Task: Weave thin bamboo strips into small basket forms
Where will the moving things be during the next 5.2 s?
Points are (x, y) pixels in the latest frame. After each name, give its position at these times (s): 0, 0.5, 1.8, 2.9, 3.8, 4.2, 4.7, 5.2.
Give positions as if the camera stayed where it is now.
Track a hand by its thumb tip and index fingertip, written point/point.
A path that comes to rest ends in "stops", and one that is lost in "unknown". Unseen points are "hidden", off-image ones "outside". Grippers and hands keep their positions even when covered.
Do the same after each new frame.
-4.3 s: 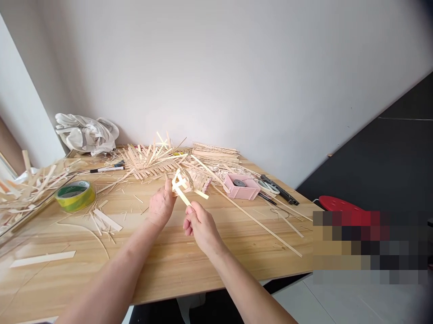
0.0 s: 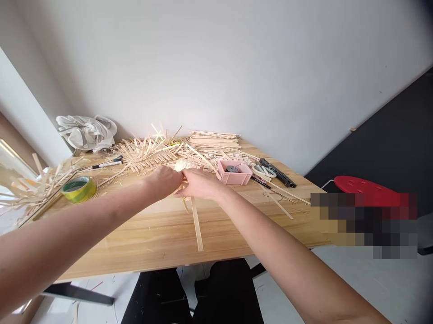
partly woven small bamboo basket: (185, 183) (190, 184) (188, 188) (191, 189) (193, 192) (192, 190) stops
left hand: (172, 182)/(174, 183) (180, 185)/(191, 178) (175, 179)/(182, 172) (192, 188)/(183, 173) (181, 184)/(188, 177) (180, 181)/(187, 177) (184, 180)/(191, 177) (183, 179)/(192, 179)
right hand: (177, 195)/(181, 185) (181, 190)/(180, 188) (184, 185)/(179, 179) (192, 184)/(186, 183) (190, 193)/(184, 176) (188, 191)/(182, 178) (192, 186)/(181, 177) (190, 185)/(181, 180)

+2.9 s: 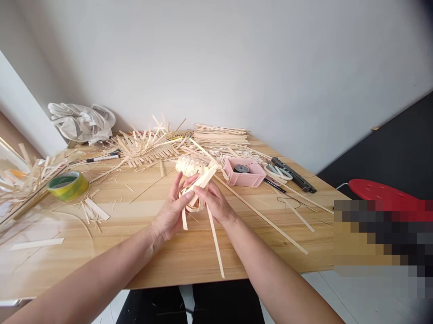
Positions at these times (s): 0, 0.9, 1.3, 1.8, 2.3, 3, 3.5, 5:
partly woven small bamboo basket: (194, 192) (197, 197) (194, 193) (196, 190) (193, 190) (180, 189) (182, 196) (181, 194)
left hand: (196, 191)/(185, 172) (181, 186)/(190, 177) (181, 181)/(190, 176) (185, 180)/(194, 177) (185, 179)/(195, 179) (176, 176)/(186, 177) (182, 181)/(190, 181) (176, 182)/(188, 181)
right hand: (195, 186)/(188, 184) (192, 199)/(186, 177) (190, 196)/(183, 178) (195, 190)/(182, 177) (192, 188)/(182, 181) (192, 190)/(191, 181) (190, 186)/(192, 187) (194, 187)/(185, 184)

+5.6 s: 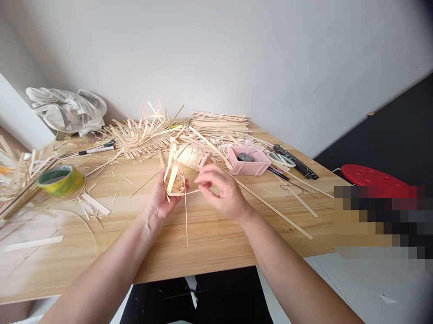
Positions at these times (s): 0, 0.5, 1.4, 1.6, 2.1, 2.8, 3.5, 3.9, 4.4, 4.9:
partly woven small bamboo basket: (175, 178) (173, 178) (161, 175) (160, 174) (160, 172) (159, 173) stops
left hand: (168, 169)/(177, 170) (169, 170)/(173, 171) (158, 171)/(161, 172) (156, 171)/(159, 170) (156, 172)/(158, 171) (158, 172)/(155, 171) (155, 170)/(155, 171) (154, 169)/(153, 173) (154, 167)/(155, 169) (145, 171)/(157, 169)
right hand: (200, 185)/(192, 186) (179, 199)/(179, 205) (167, 176)/(170, 189) (166, 173)/(168, 187) (161, 172)/(166, 184) (166, 183)/(166, 192) (159, 184)/(163, 194) (166, 189)/(159, 190) (160, 185)/(160, 193) (161, 184)/(161, 192)

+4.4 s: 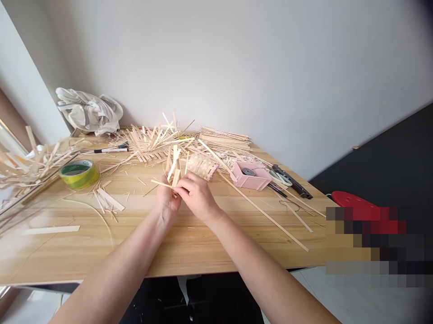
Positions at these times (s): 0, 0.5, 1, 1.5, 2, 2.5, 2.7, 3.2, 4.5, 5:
partly woven small bamboo basket: (174, 176) (173, 175) (175, 174) (175, 174) (171, 171) (174, 170) (178, 165) (181, 160) (176, 160) (177, 161)
left hand: (171, 170)/(172, 172) (161, 173)/(174, 172) (169, 173)/(174, 166) (171, 172)/(174, 173) (163, 171)/(170, 175) (168, 169)/(171, 162) (165, 163)/(174, 159) (185, 167)/(175, 156) stops
right hand: (177, 186)/(177, 194) (178, 186)/(178, 192) (180, 184)/(180, 189) (179, 185)/(180, 190) (176, 187)/(176, 188) (183, 178)/(182, 181) (187, 174)/(186, 176) (191, 170)/(190, 172) (191, 167)/(184, 169) (193, 169)/(186, 163)

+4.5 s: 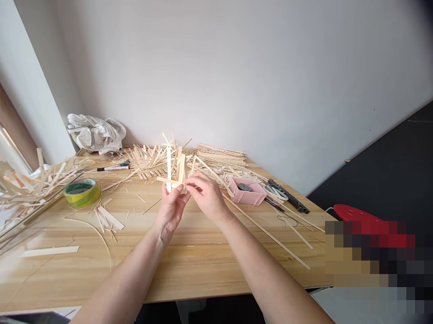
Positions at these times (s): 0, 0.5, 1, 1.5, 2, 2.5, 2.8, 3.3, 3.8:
left hand: (184, 185)/(174, 174) (185, 184)/(176, 175) (184, 184)/(176, 174) (185, 185)/(173, 172) (193, 191)/(175, 177) (193, 193)/(174, 176) (193, 192)/(172, 175) (182, 185)/(167, 173) (176, 182)/(160, 170)
right hand: (189, 185)/(183, 187) (191, 187)/(185, 181) (189, 187)/(185, 183) (193, 182)/(187, 183) (184, 185)/(182, 191) (183, 192)/(178, 191) (179, 188)/(181, 194) (179, 183)/(183, 195) (176, 178)/(179, 189)

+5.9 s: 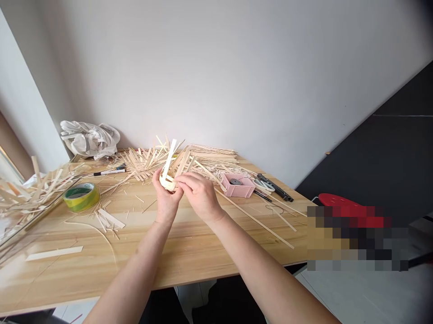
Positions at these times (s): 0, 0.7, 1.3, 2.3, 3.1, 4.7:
partly woven small bamboo basket: (170, 177) (171, 174) (173, 174) (179, 176) (175, 178) (182, 179)
left hand: (184, 184)/(162, 169) (180, 180)/(162, 169) (181, 181)/(168, 170) (186, 185)/(172, 171) (188, 187)/(169, 171) (189, 188)/(173, 171)
right hand: (181, 181)/(171, 183) (196, 176)/(188, 175) (191, 177)/(183, 177) (192, 178)/(188, 176) (181, 181)/(178, 185) unknown

